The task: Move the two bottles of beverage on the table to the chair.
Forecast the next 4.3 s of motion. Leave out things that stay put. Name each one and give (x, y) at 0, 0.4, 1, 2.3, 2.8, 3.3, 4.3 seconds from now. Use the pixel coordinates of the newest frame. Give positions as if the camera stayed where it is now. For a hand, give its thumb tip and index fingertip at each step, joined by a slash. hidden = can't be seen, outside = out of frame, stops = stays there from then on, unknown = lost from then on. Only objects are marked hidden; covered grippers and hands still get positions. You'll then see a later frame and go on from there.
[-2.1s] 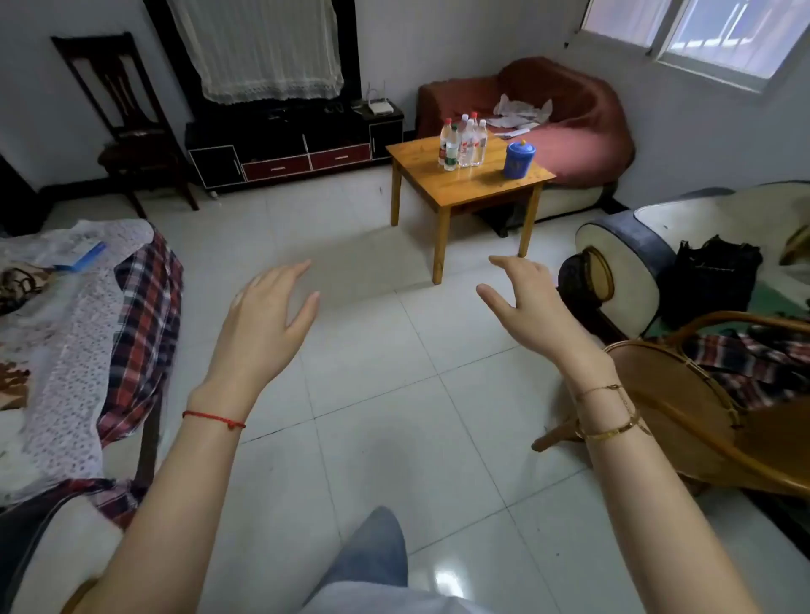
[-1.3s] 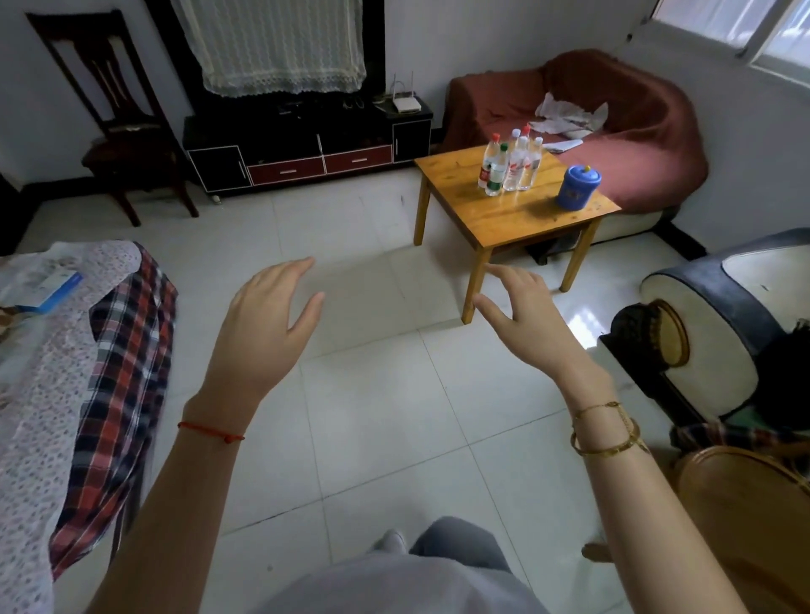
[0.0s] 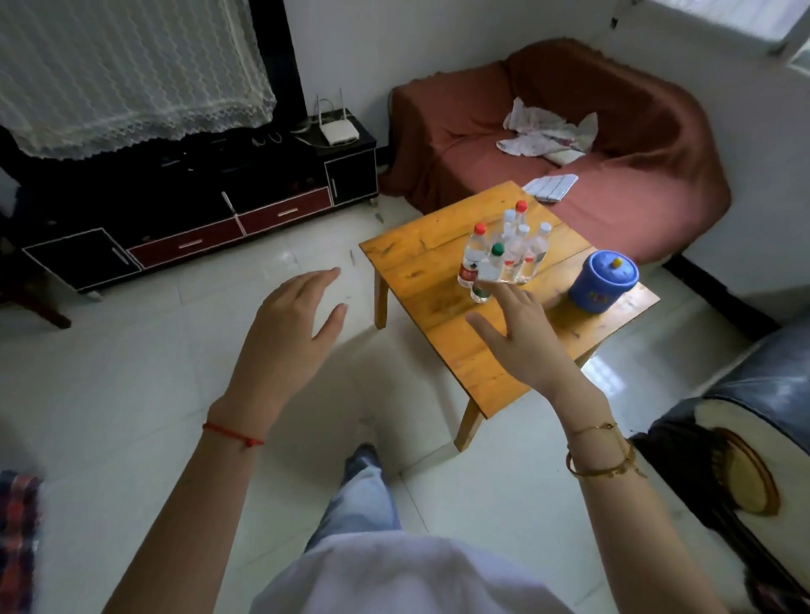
red-capped bottle with red label: (473, 257) (473, 257) (473, 257) (475, 258) (468, 253) (431, 248) (200, 266)
green-capped bottle: (487, 273) (487, 273) (487, 273) (488, 274) (483, 271) (456, 256) (247, 257)
left hand: (340, 307)/(334, 270) (372, 175)/(378, 154) (447, 159)/(457, 141) (477, 228)/(488, 225) (470, 223)/(480, 219) (433, 218)/(440, 211) (180, 234)/(178, 219)
right hand: (469, 311)/(482, 279) (452, 209)/(471, 192) (503, 200)/(524, 190) (490, 245)/(499, 241) (487, 239)/(493, 237) (457, 224)/(461, 218) (223, 223)/(219, 217)

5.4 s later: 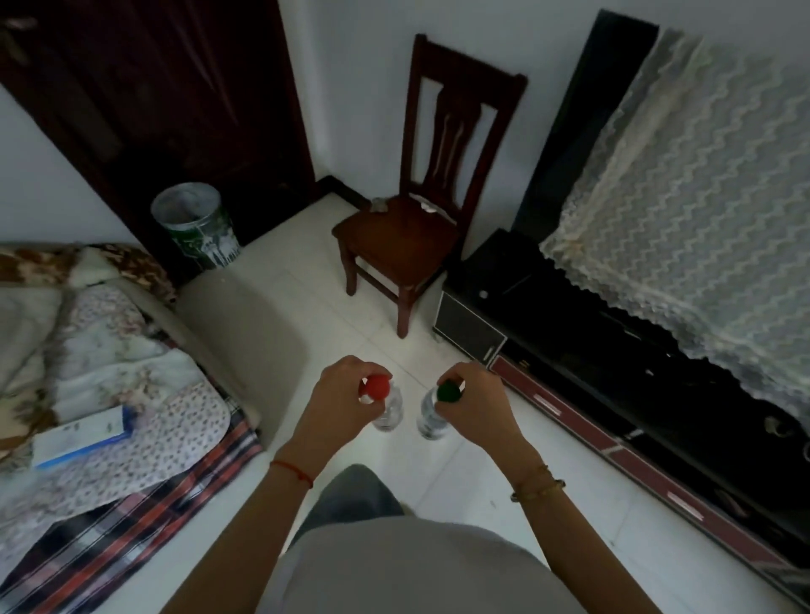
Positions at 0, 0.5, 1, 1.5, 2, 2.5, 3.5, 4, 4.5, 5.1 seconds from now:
red-capped bottle with red label: (385, 401) (346, 244) (355, 173) (391, 146) (413, 166) (414, 181) stops
green-capped bottle: (438, 410) (392, 257) (387, 186) (419, 164) (427, 180) (427, 196) (425, 203) stops
left hand: (385, 399)/(386, 377) (347, 222)/(350, 209) (353, 149)/(360, 140) (390, 125)/(397, 119) (414, 145)/(418, 144) (417, 162)/(422, 161) (410, 155)/(420, 151) (402, 105)/(413, 96) (391, 80)/(405, 67) (428, 103)/(452, 93)
right hand: (438, 401)/(441, 385) (389, 232)/(391, 219) (384, 155)/(389, 147) (417, 136)/(421, 130) (426, 152)/(430, 152) (426, 169)/(431, 170) (429, 162)/(441, 164) (431, 119)/(447, 117) (427, 101)/(449, 96) (441, 141)/(467, 143)

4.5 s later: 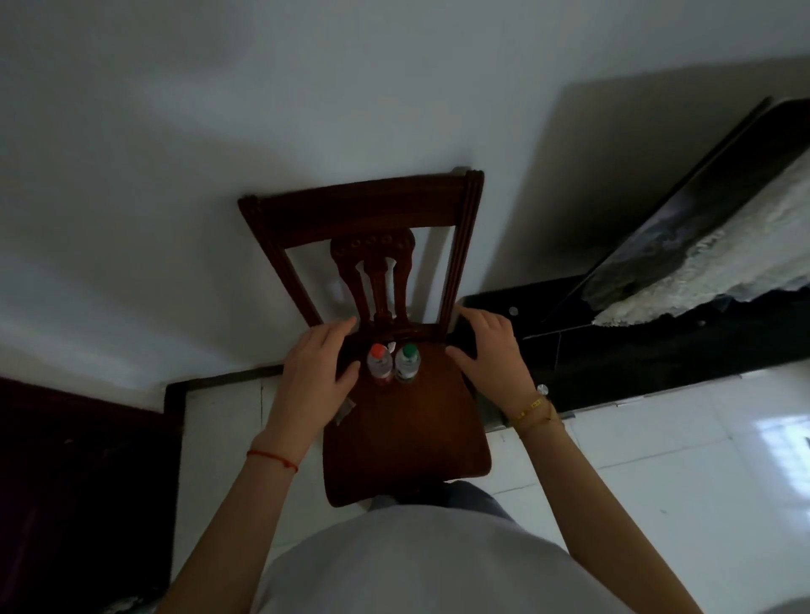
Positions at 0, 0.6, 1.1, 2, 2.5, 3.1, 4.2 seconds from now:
left hand: (356, 362)/(351, 319) (528, 392)/(547, 345) outside outside outside outside outside
right hand: (448, 345)/(462, 306) (628, 444)/(666, 414) outside outside outside unknown

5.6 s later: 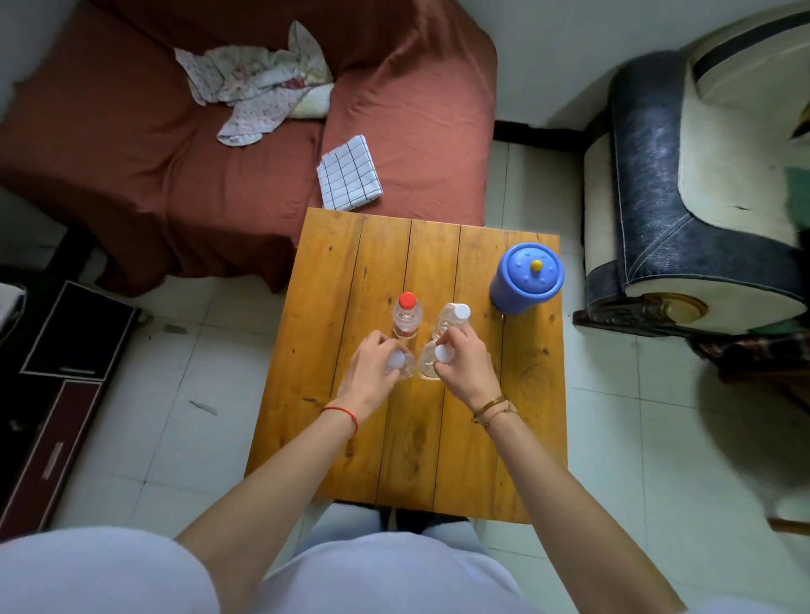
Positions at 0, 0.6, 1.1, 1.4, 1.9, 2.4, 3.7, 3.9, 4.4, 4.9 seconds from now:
clear bottle with translucent cap: (400, 363) (318, 487) outside outside outside outside hidden hidden outside outside
white-capped clear bottle: (434, 360) (386, 451) (244, 609) outside outside outside outside outside outside outside
left hand: (397, 367)/(406, 351) (307, 534)/(303, 503) outside outside outside unknown
right hand: (437, 361)/(440, 348) (381, 474)/(373, 460) outside outside outside outside unknown

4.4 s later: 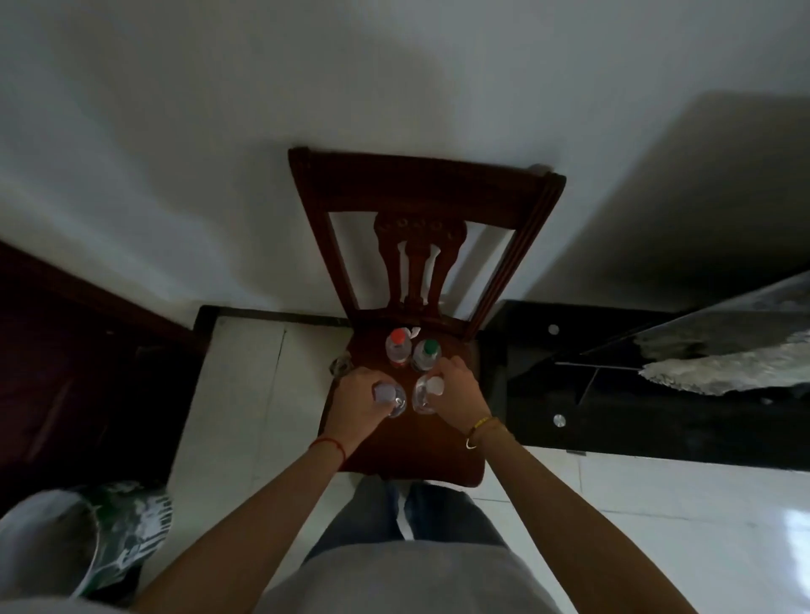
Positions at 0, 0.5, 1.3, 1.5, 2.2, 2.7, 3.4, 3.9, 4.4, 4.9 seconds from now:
clear bottle with translucent cap: (390, 398) (392, 377) (396, 375) (398, 377) (400, 372) (400, 372) (400, 372) (400, 372) hidden hidden
left hand: (393, 402)/(396, 385) (395, 372)/(399, 360) (401, 363)/(407, 360) (399, 368)/(405, 358) (367, 371)/(367, 332) (363, 392)/(369, 344) (582, 530)/(625, 489) outside outside outside
right hand: (427, 394)/(430, 378) (416, 369)/(423, 359) (413, 375)/(420, 361) (414, 374)/(423, 359) (439, 375)/(456, 347) (464, 411)/(490, 372) outside outside outside outside

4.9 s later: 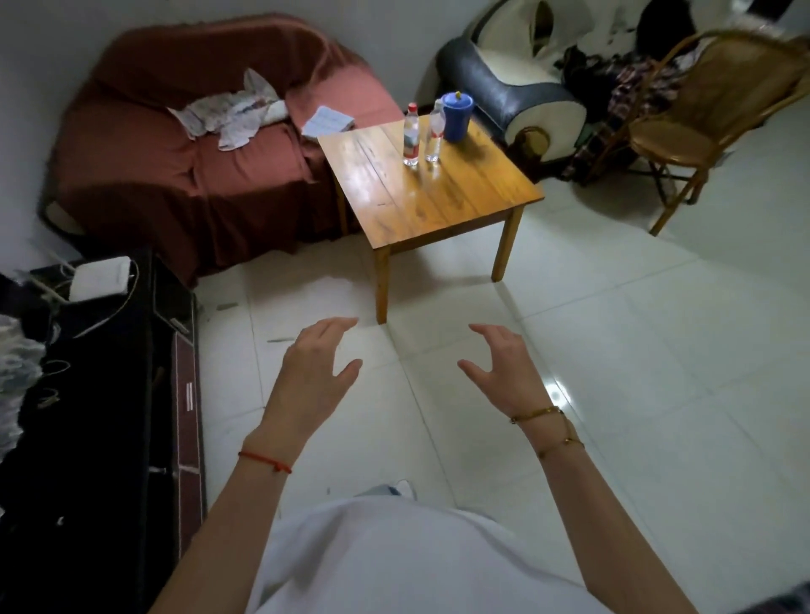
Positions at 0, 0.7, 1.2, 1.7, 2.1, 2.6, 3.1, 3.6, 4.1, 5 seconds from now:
red-capped bottle with picture label: (411, 135) (411, 135) (411, 135) (411, 135) (411, 135) (411, 135) (414, 133) (416, 136) (414, 133) (442, 193)
white-capped bottle with red label: (435, 132) (435, 132) (435, 132) (435, 132) (435, 132) (435, 132) (434, 131) (443, 127) (445, 128) (435, 169)
left hand: (359, 359)/(355, 315) (443, 182)/(439, 156) (453, 128)/(445, 104) (429, 86)/(421, 66) (420, 76)/(412, 60) (419, 94)/(411, 84) (420, 103)/(416, 98) (422, 104)/(421, 98) (426, 95)/(421, 85) (463, 145)/(451, 135)
right hand: (459, 360)/(472, 324) (507, 199)/(515, 180) (501, 130)/(503, 114) (468, 92)/(468, 80) (450, 77)/(452, 66) (441, 93)/(439, 87) (438, 103)/(437, 99) (446, 97)/(444, 94) (450, 92)/(444, 88) (449, 129)/(436, 129)

